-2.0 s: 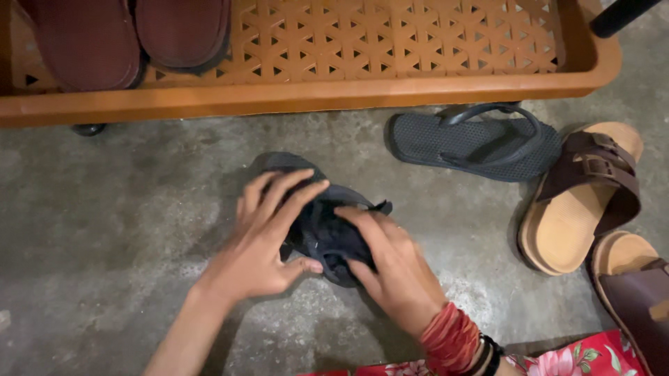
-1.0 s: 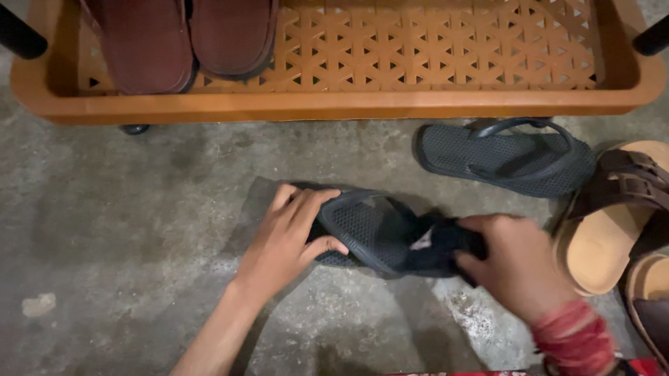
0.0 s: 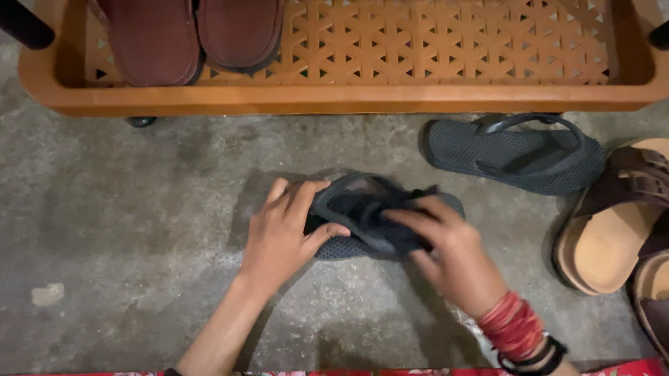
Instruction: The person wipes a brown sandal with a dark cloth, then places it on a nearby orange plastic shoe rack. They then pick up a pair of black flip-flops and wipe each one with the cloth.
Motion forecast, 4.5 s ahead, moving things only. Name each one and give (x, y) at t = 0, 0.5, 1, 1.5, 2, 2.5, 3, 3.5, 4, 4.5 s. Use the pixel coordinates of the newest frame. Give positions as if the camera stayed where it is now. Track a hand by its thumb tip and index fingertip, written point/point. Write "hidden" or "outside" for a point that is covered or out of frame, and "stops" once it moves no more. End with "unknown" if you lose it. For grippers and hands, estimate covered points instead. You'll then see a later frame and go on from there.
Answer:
black flip-flop: (366, 219) (370, 220) (375, 221) (374, 225) (365, 213) (360, 241) (362, 229) (356, 228) stops
dark cloth with white lettering: (397, 219) (429, 222) (439, 224) (455, 213) (440, 213) (425, 222) (369, 282) (352, 293) (351, 296) (352, 288)
left hand: (350, 235)/(322, 187) (351, 238)/(322, 189) (351, 226)/(322, 193) (346, 218)/(317, 206) (374, 264)/(350, 183) (352, 220)/(328, 218) (346, 212)/(323, 217) (343, 212)/(318, 215) stops
right hand: (419, 254)/(399, 213) (444, 244)/(426, 209) (447, 252)/(434, 214) (460, 227)/(467, 195) (454, 233)/(442, 199) (422, 246)/(436, 209) (374, 292)/(368, 256) (369, 306)/(355, 270) (363, 314)/(351, 278) (370, 317)/(351, 281)

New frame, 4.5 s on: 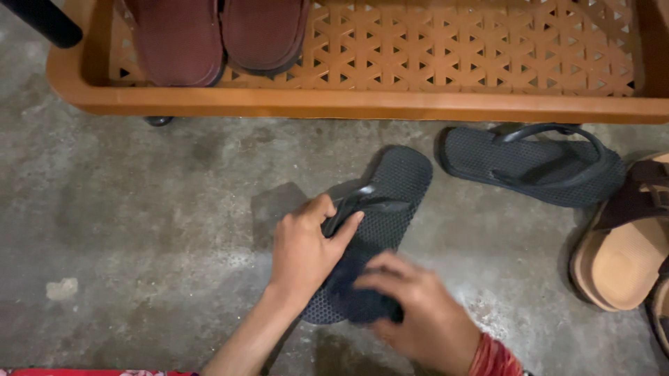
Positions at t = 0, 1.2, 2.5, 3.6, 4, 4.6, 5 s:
black flip-flop: (369, 232) (370, 236) (379, 224) (381, 218) (378, 216) (354, 226) (348, 235)
dark cloth with white lettering: (364, 292) (369, 328) (429, 241) (378, 252) (379, 294) (425, 311) (437, 260)
left hand: (359, 215)/(329, 216) (368, 221)/(329, 208) (351, 244)/(342, 227) (360, 257)/(347, 233) (336, 245)/(352, 216) (364, 276)/(342, 245) (365, 268)/(354, 207)
right hand: (382, 322)/(364, 285) (376, 352)/(363, 317) (434, 238)/(441, 211) (388, 282)/(398, 244) (395, 319)/(382, 286) (431, 317)/(406, 288) (444, 271)/(429, 229)

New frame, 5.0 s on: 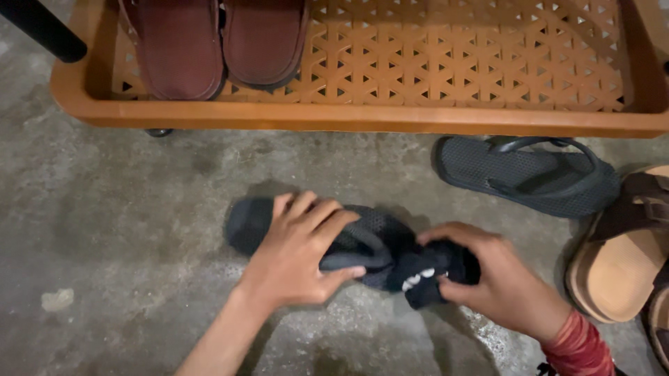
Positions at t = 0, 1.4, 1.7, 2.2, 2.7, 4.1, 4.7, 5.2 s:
black flip-flop: (345, 245) (337, 263) (338, 264) (340, 265) (338, 270) (341, 270) (343, 268) (337, 268)
dark cloth with white lettering: (434, 272) (423, 240) (411, 248) (410, 241) (396, 262) (391, 250) (395, 252) (458, 227)
left hand: (362, 279)/(351, 218) (352, 237)/(341, 230) (352, 240)/(339, 234) (353, 235)/(341, 230) (353, 235)/(339, 233) (361, 230)/(335, 223) (363, 238)/(332, 214) (348, 230)/(338, 233)
right hand: (440, 282)/(425, 240) (426, 257)/(427, 228) (418, 256)/(418, 227) (414, 271)/(408, 239) (395, 281)/(402, 257) (397, 275)/(395, 244) (386, 278)/(391, 246) (466, 230)/(474, 204)

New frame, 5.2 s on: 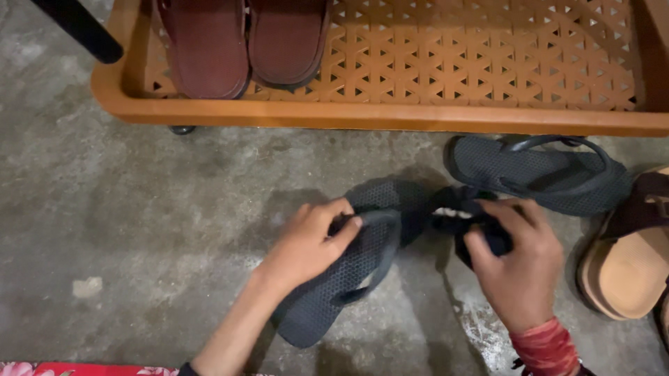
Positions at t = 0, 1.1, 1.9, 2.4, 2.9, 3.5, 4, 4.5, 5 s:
black flip-flop: (350, 261) (378, 254) (377, 254) (375, 252) (379, 260) (382, 248) (389, 247) (383, 240) (387, 238)
dark cloth with white lettering: (468, 221) (380, 270) (397, 297) (375, 250) (385, 260) (413, 251) (386, 252) (424, 260) (461, 229)
left hand: (361, 224)/(351, 228) (363, 229)/(357, 245) (357, 227)/(352, 239) (358, 233)/(353, 246) (365, 237)/(353, 249) (361, 253)/(372, 201) (361, 261)/(363, 207) (347, 237)/(348, 207) (329, 227)/(333, 214)
right hand: (476, 224)/(484, 199) (394, 286)/(383, 259) (404, 315)/(398, 281) (396, 279)/(388, 254) (399, 292)/(393, 265) (424, 256)/(426, 222) (395, 281)/(390, 240) (422, 276)/(422, 241) (458, 246)/(470, 213)

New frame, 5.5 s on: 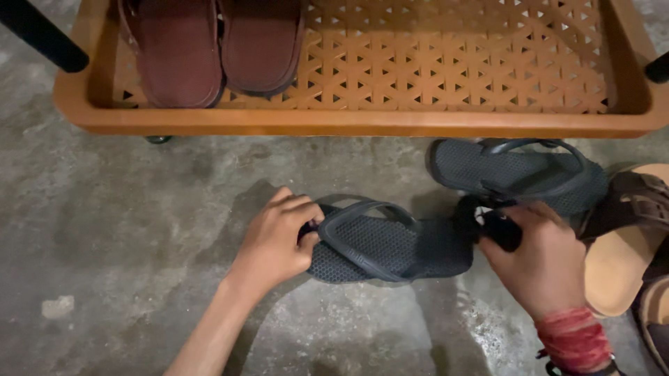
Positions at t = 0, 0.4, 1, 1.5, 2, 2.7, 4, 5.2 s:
black flip-flop: (378, 245) (372, 245) (380, 241) (380, 241) (384, 238) (379, 230) (378, 242) (378, 247)
dark cloth with white lettering: (489, 222) (421, 251) (464, 232) (459, 231) (478, 216) (395, 273) (479, 217) (456, 245)
left hand: (312, 238)/(315, 224) (312, 240)/(316, 224) (321, 244)/(320, 229) (332, 253)/(324, 228) (342, 228)/(344, 207) (336, 227)/(335, 213) (337, 232)/(332, 217) (340, 235)/(335, 221)
right hand: (483, 243)/(500, 215) (426, 265)/(433, 239) (462, 250)/(481, 221) (452, 245)/(467, 230) (471, 211)/(490, 196) (381, 281)/(389, 253) (471, 210)/(484, 197) (441, 238)/(453, 223)

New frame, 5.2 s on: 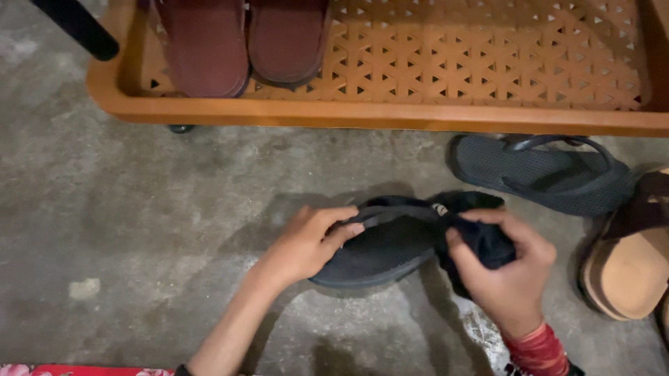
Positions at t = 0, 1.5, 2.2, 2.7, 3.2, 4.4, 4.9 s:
black flip-flop: (395, 240) (381, 219) (410, 262) (389, 250) (374, 247) (363, 235) (360, 228)
dark cloth with white lettering: (476, 240) (456, 255) (441, 214) (462, 328) (395, 248) (452, 320) (410, 279)
left hand: (358, 228)/(352, 213) (333, 219)/(311, 196) (377, 213)/(372, 207) (353, 203)/(348, 208) (356, 200)/(350, 211) (317, 187)/(315, 196) (330, 194)/(327, 185)
right hand: (460, 233)/(473, 218) (437, 252)/(449, 229) (432, 242)/(451, 184) (462, 352)/(441, 318) (384, 269)/(392, 224) (475, 361)/(456, 333) (422, 310)/(418, 279)

